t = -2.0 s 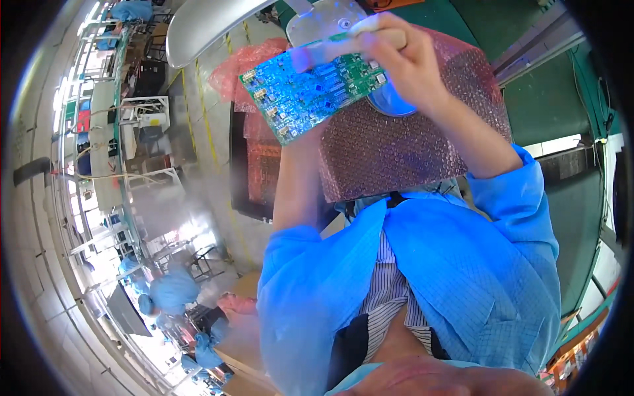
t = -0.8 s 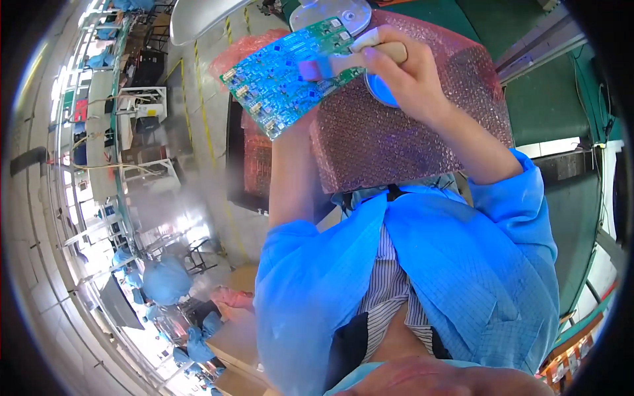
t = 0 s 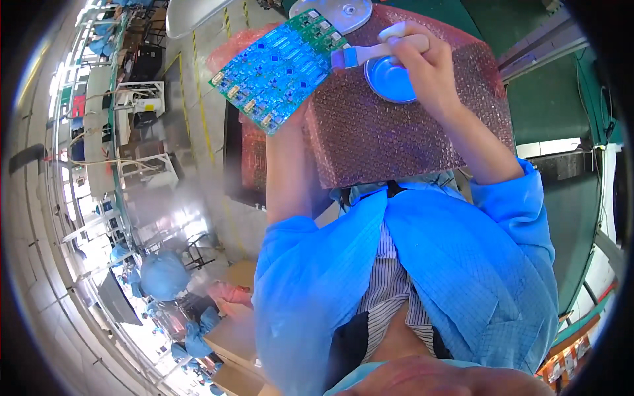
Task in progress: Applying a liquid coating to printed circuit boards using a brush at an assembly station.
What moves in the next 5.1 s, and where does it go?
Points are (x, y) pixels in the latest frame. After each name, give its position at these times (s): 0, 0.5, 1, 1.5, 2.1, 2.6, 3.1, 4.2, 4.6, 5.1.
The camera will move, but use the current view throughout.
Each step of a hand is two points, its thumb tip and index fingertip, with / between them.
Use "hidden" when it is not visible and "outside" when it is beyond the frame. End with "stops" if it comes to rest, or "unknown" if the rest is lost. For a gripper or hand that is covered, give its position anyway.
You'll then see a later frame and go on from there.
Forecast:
green printed circuit board: (279, 70) (280, 71) (279, 74) (286, 77) (290, 83) (300, 89) (309, 91) (289, 97) (275, 99) (268, 104)
wooden-handled flat brush: (378, 50) (375, 53) (369, 56) (361, 76) (374, 57) (343, 57) (342, 56) (366, 44) (354, 69) (357, 72)
left hand: (253, 58)/(273, 27) (312, 61)/(304, 46) (316, 60)/(305, 42) (281, 77)/(296, 52) (287, 73)/(295, 55) (299, 80)/(311, 56) (282, 84)/(300, 68) (271, 83)/(291, 63) (267, 87)/(285, 64) (255, 96)/(270, 74)
right hand: (392, 43)/(382, 39) (393, 43)/(381, 38) (395, 45)/(383, 40) (387, 61)/(372, 55) (393, 52)/(379, 48) (360, 48)/(348, 45) (370, 37)/(360, 38) (375, 35)/(365, 33) (373, 53)/(362, 49) (370, 62)/(360, 59)

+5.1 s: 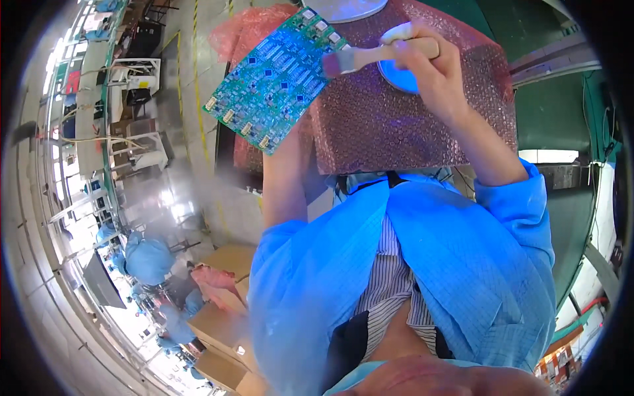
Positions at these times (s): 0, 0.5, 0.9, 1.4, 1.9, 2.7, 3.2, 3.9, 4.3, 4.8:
green printed circuit board: (276, 79) hidden hidden hidden (276, 89) (296, 86) (299, 84) (325, 91) hidden hidden
wooden-handled flat brush: (379, 54) (380, 22) (360, 19) (358, 31) (380, 72) (448, 71) (483, 71) (413, 43) (414, 59) (425, 78)
right hand: (395, 46)/(385, 41) (395, 13)/(389, 12) (384, 6)/(380, 7) (380, 18)/(376, 18) (399, 60)/(389, 53) (457, 67)/(454, 64) (497, 66)/(493, 59) (429, 50)/(421, 35) (425, 61)/(417, 49) (437, 82)/(430, 75)

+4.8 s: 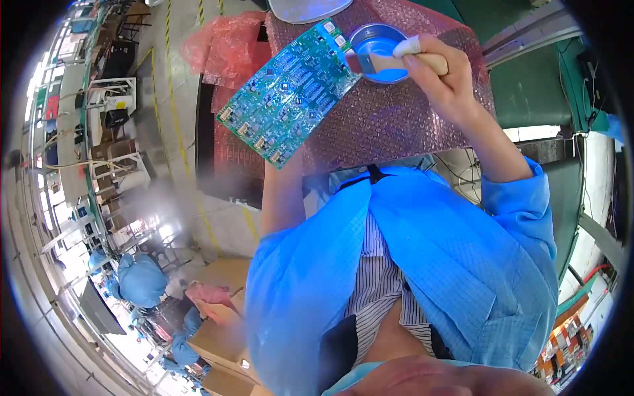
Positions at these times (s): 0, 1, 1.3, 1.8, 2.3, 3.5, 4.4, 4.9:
green printed circuit board: hidden (289, 90) (289, 89) (287, 87) (285, 86) (313, 81) (317, 86) (317, 86)
wooden-handled flat brush: (395, 63) (387, 35) (387, 62) (391, 78) (400, 78) (391, 75) (380, 76) (382, 44)
right hand: (408, 66)/(400, 60) (408, 41)/(395, 31) (402, 53)/(390, 46) (409, 71)/(398, 68) (421, 73)/(407, 68) (410, 78)/(398, 69) (404, 74)/(398, 68) (396, 44)/(381, 34)

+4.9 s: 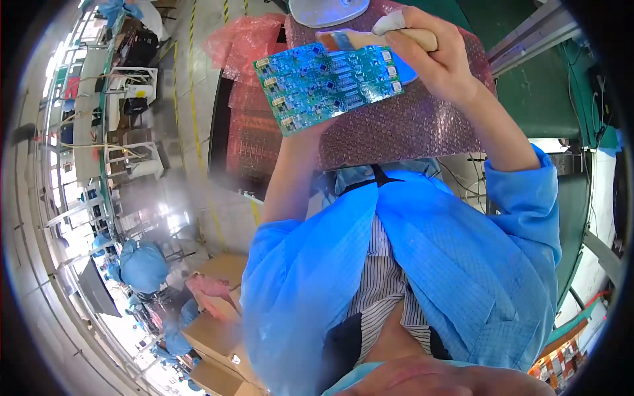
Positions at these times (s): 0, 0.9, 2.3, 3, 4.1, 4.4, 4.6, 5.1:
green printed circuit board: (325, 84) (292, 52) (311, 74) (301, 55) (515, 81) (519, 110) (527, 96) (531, 88)
wooden-handled flat brush: (376, 41) (374, 48) (385, 18) (440, 53) (572, 213) (570, 202) (570, 201) (544, 159)
left hand: (300, 63)/(328, 53) (278, 47)/(302, 32) (291, 49)/(320, 35) (282, 44)/(307, 25) (520, 98)/(517, 79) (507, 128)/(516, 109) (517, 134)/(529, 111) (405, 130)/(416, 119)
right hand: (390, 41)/(376, 33) (394, 43)/(379, 37) (395, 9)/(388, 9) (467, 56)/(457, 48) (574, 243)/(576, 233) (573, 232)/(574, 222) (574, 232)/(575, 222) (559, 181)/(556, 171)

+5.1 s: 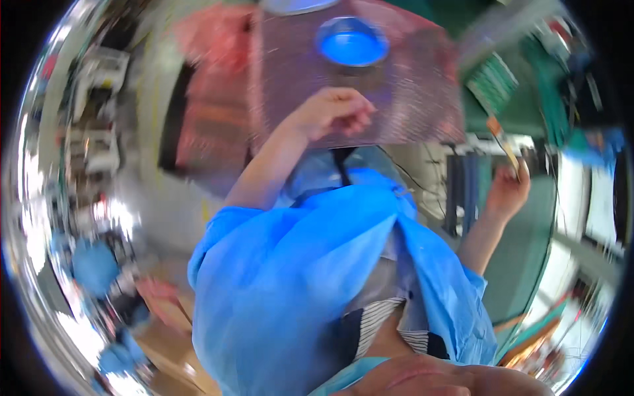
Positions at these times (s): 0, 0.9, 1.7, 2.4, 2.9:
wooden-handled flat brush: (505, 145) (453, 44) (427, 41) (432, 44) (425, 48)
pink bubble wrap sheet: (215, 129) (215, 129) (216, 142) (219, 137) (204, 59)
left hand: (353, 112)/(366, 103) (251, 157)/(241, 148) (226, 169)/(221, 167) (221, 150)/(217, 151) (216, 20)/(222, 19)
right hand: (523, 165)/(519, 156) (477, 49)/(468, 46) (457, 43)/(451, 39) (463, 46)/(456, 43) (466, 51)/(460, 47)

